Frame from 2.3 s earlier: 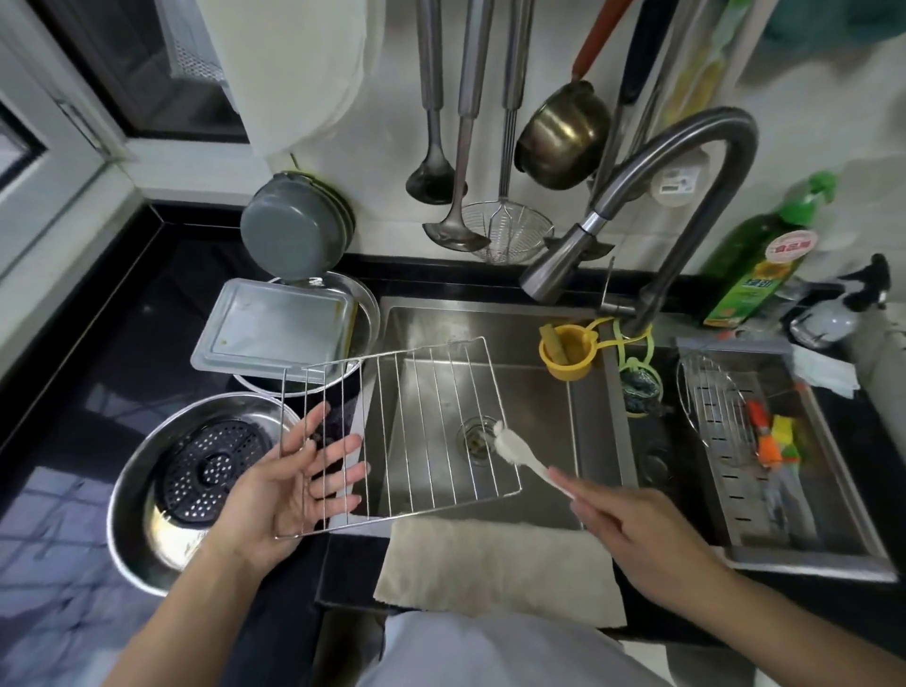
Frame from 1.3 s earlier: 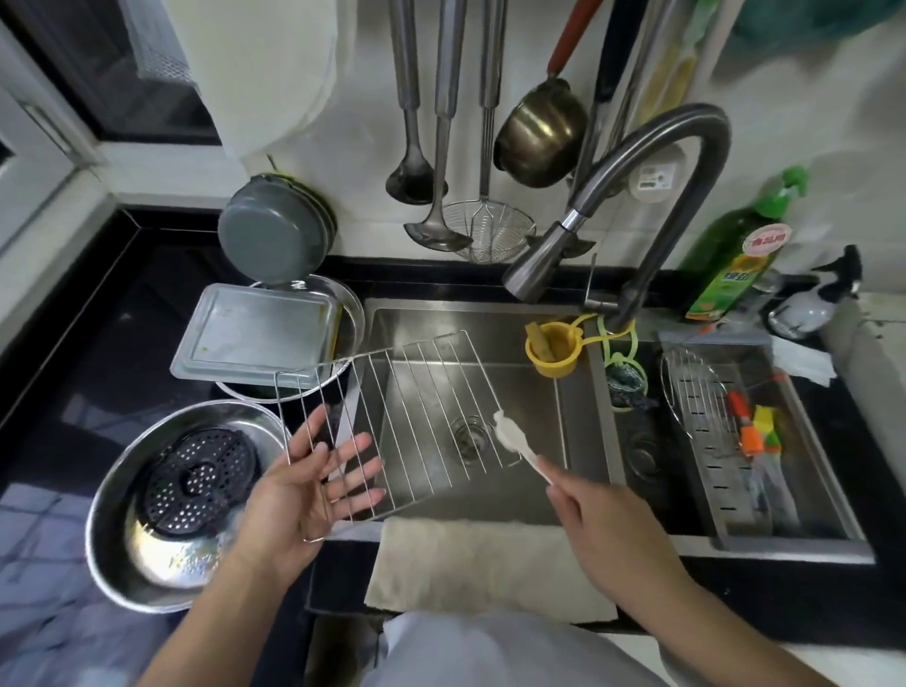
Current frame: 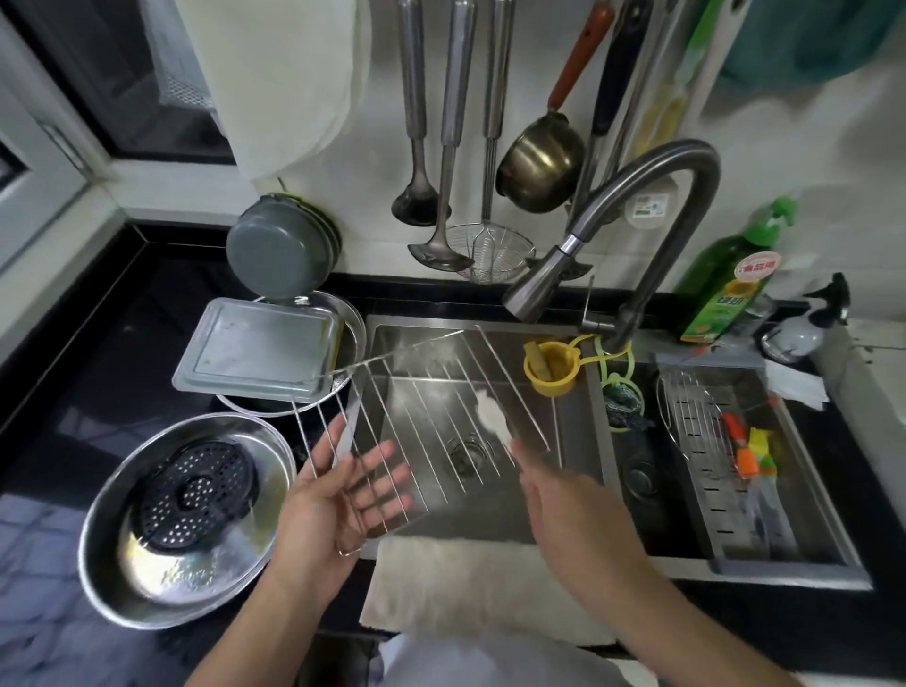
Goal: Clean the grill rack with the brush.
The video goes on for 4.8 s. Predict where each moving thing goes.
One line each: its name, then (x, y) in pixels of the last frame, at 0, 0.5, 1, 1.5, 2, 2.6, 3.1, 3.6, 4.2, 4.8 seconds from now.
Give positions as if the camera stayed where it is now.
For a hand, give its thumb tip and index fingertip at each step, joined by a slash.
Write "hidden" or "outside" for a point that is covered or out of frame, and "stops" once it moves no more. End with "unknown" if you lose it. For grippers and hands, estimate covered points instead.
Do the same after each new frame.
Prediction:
rectangular wire grill rack: (425, 431) (426, 429) (414, 433) (454, 442) (458, 440) (428, 416) (421, 410) (403, 406) (434, 396) (444, 386)
small white brush: (498, 425) (508, 463) (496, 470) (484, 366) (486, 393) (482, 467) (444, 412) (466, 457) (442, 483) (450, 475)
left hand: (355, 458)/(355, 418) (359, 455)/(355, 414) (353, 461)/(352, 421) (394, 462)/(394, 420) (389, 461)/(388, 421) (360, 445)/(357, 407) (359, 445)/(351, 408) (351, 452)/(344, 422) (398, 450)/(384, 431) (391, 423)/(399, 402)
right hand: (523, 475)/(510, 429) (533, 524)/(521, 465) (528, 521)/(515, 463) (504, 406)/(495, 366) (508, 442)/(498, 390) (525, 543)/(495, 480) (475, 464)/(457, 411) (500, 506)/(478, 458) (476, 542)/(450, 502) (484, 511)/(460, 469)

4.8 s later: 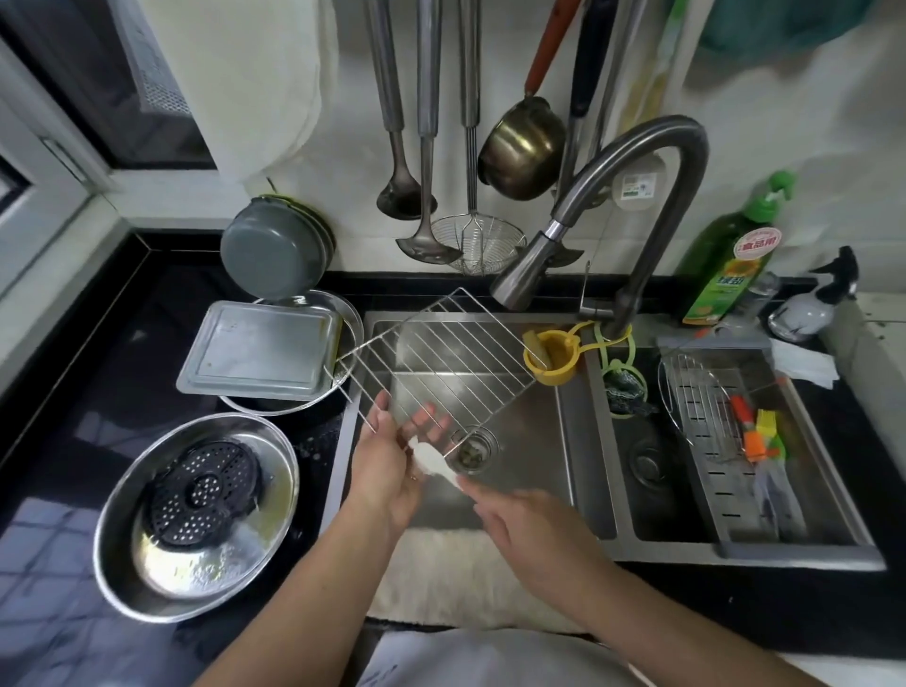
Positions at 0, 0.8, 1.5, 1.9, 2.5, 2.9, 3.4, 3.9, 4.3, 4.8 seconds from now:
rectangular wire grill rack: (436, 378) (459, 417) (465, 427) (465, 427) (460, 426) (463, 434) (456, 422) (460, 436) (453, 431) (450, 437)
small white brush: (440, 466) (412, 445) (411, 416) (420, 441) (447, 340) (442, 375) (430, 494) (435, 405) (437, 411) (467, 357)
left hand: (384, 417)/(393, 397) (383, 417)/(404, 401) (371, 409)/(404, 403) (374, 410)/(406, 400) (354, 409)/(388, 395) (349, 410)/(383, 396) (345, 407)/(376, 389) (353, 414)/(387, 396) (338, 415)/(371, 397) (332, 413)/(368, 396)
right hand: (475, 501)/(451, 460) (454, 497)/(425, 438) (469, 432)/(429, 400) (484, 454)/(436, 428) (500, 363)/(461, 334) (502, 386)/(463, 356) (512, 512)/(456, 485) (499, 426)/(454, 397) (512, 434)/(463, 407) (521, 374)/(484, 343)

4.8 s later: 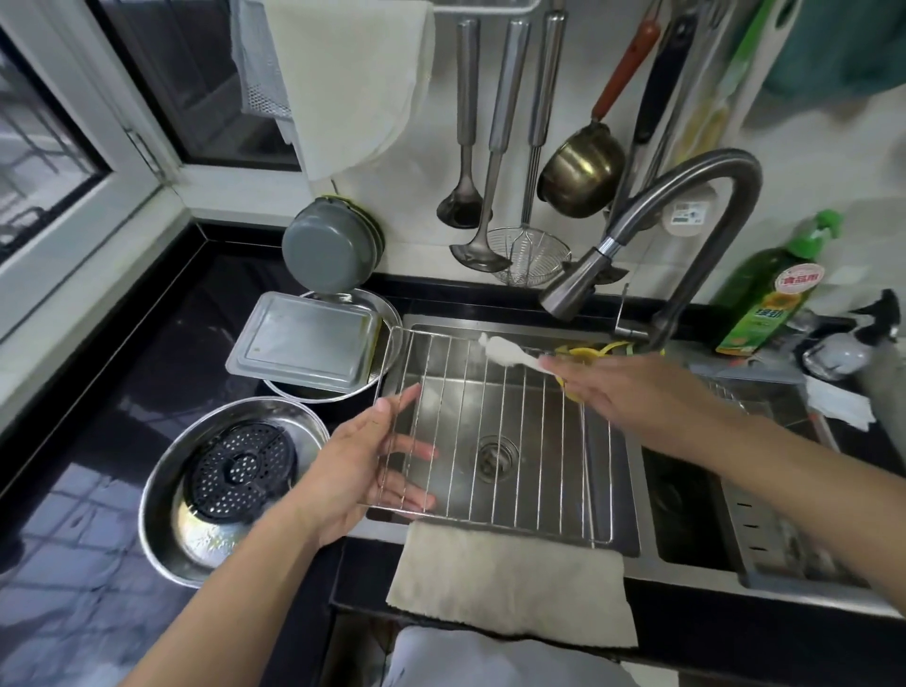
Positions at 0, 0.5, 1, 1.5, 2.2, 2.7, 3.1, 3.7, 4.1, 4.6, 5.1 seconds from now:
rectangular wire grill rack: (495, 432) (477, 422) (492, 442) (477, 438) (448, 437) (432, 436) (442, 440) (424, 440) (414, 433) (452, 410) (434, 357)
small white brush: (520, 357) (503, 460) (540, 372) (551, 344) (522, 513) (533, 517) (541, 472) (542, 492) (535, 497) (508, 435) (444, 452)
left hand: (388, 397)/(419, 387) (375, 400)/(405, 391) (389, 405)/(420, 397) (374, 402)/(405, 394) (349, 405)/(382, 397) (336, 402)/(369, 393) (350, 403)/(380, 397) (335, 410)/(366, 403) (328, 410)/(356, 402) (361, 419)/(385, 401) (365, 403)/(387, 382)
right hand: (570, 378)/(537, 345) (568, 476)/(517, 448) (590, 398)/(555, 359) (606, 375)/(572, 336) (586, 528)/(541, 500) (593, 530)/(550, 499) (594, 490)/(557, 459) (589, 508)/(551, 477) (582, 524)/(548, 494) (531, 483)/(518, 441) (483, 507)/(462, 455)

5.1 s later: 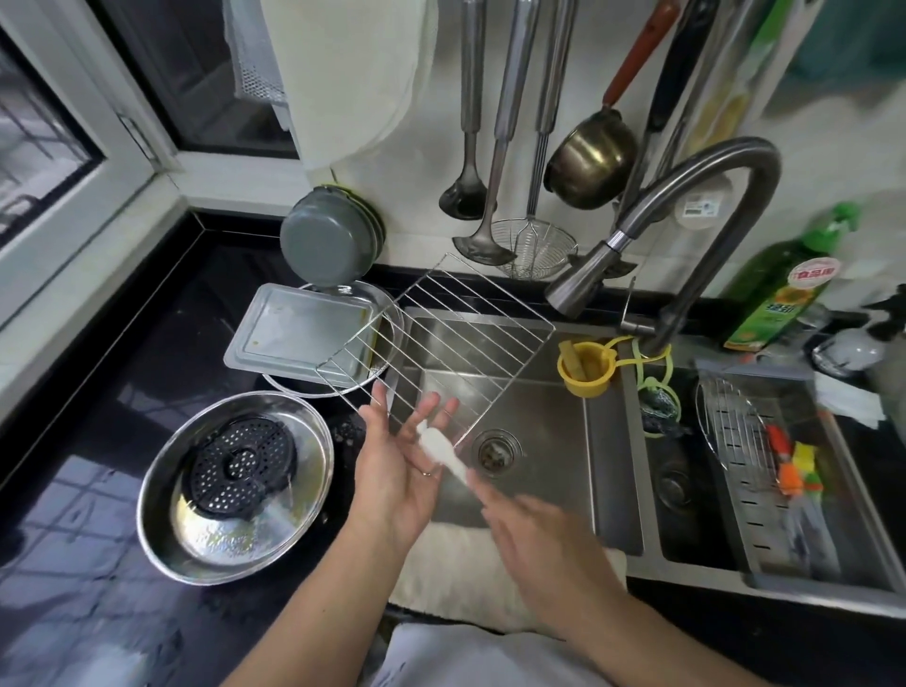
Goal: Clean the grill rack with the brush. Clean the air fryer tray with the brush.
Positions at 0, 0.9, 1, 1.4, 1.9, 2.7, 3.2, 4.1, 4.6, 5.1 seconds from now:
rectangular wire grill rack: (436, 354) (466, 392) (469, 390) (492, 441) (448, 441) (328, 446) (306, 350) (322, 358) stops
small white brush: (446, 453) (406, 473) (392, 437) (397, 382) (390, 452) (420, 425) (400, 401) (379, 438) (412, 456) (440, 378)
round black perforated air fryer tray: (239, 466) (239, 466) (239, 466) (239, 466) (239, 466) (239, 466) (239, 466) (237, 462) (217, 505) (386, 413)
left hand: (365, 402)/(387, 380) (343, 412)/(390, 385) (349, 412)/(400, 386) (394, 433)/(440, 418) (357, 433)/(401, 427) (236, 443)/(259, 434) (238, 353)/(243, 357) (227, 492)/(186, 490) (187, 539)/(194, 528) (326, 433)/(350, 419)
right hand: (485, 510)/(464, 456) (449, 526)/(421, 469) (428, 484)/(404, 438) (426, 432)/(409, 387) (435, 503)/(401, 453) (453, 464)/(429, 435) (425, 434)/(401, 408) (403, 471)/(379, 446) (442, 488)/(417, 462) (481, 420)/(459, 373)

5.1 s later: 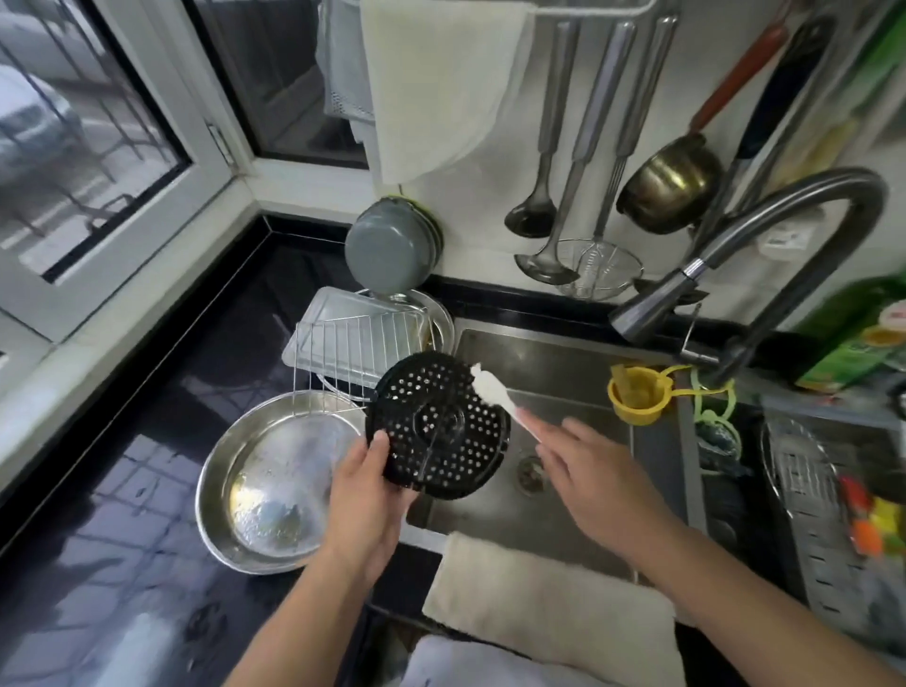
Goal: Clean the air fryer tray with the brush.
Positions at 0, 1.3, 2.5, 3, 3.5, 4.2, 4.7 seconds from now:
small white brush: (500, 397) (553, 433) (573, 413) (589, 433) (582, 465) (541, 514) (542, 483)
round black perforated air fryer tray: (439, 425) (479, 408) (514, 444) (501, 446) (507, 455) (503, 436) (499, 398)
left hand: (382, 440)/(405, 427) (433, 424)/(446, 405) (458, 424)/(483, 417) (441, 430)/(463, 422) (449, 433)/(474, 427) (443, 433)/(465, 421) (448, 414)/(470, 403)
right hand: (539, 442)/(520, 393) (573, 485)/(558, 440) (614, 469)/(586, 421) (638, 473)/(608, 429) (633, 499)/(604, 452) (585, 579)/(555, 521) (580, 533)/(560, 480)

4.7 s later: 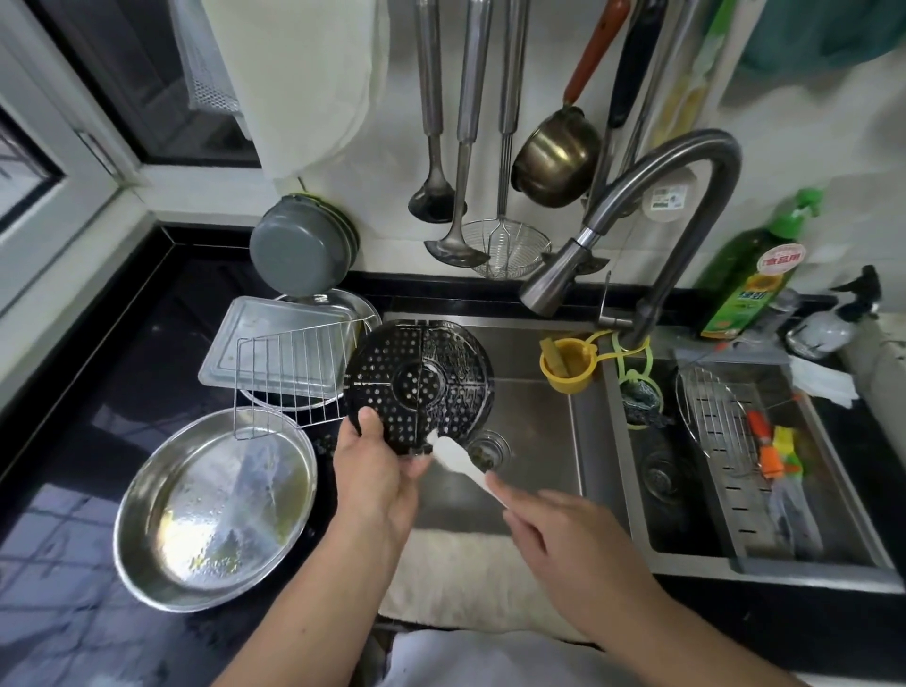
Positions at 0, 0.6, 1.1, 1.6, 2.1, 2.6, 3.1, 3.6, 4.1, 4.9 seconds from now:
small white brush: (463, 463) (461, 420) (454, 408) (436, 415) (431, 438) (439, 431) (455, 425) (452, 457) (477, 419) (503, 426)
round black perforated air fryer tray: (419, 387) (446, 406) (482, 434) (484, 447) (466, 452) (458, 453) (461, 455) (445, 438) (449, 446) (433, 446)
left hand: (369, 410)/(391, 396) (442, 455)/(444, 409) (449, 463)/(462, 429) (447, 473)/(464, 441) (434, 480)/(447, 442) (430, 481)/(438, 443) (433, 483)/(443, 448) (416, 462)/(422, 419) (422, 473)/(428, 433) (404, 473)/(410, 437)
right hand: (504, 505)/(479, 458) (494, 467)/(474, 421) (518, 479)/(482, 415) (492, 477)/(458, 420) (480, 488)/(451, 433) (491, 475)/(462, 423) (493, 464)/(470, 420) (499, 538)/(470, 478) (537, 508)/(500, 439) (533, 478)/(513, 430)

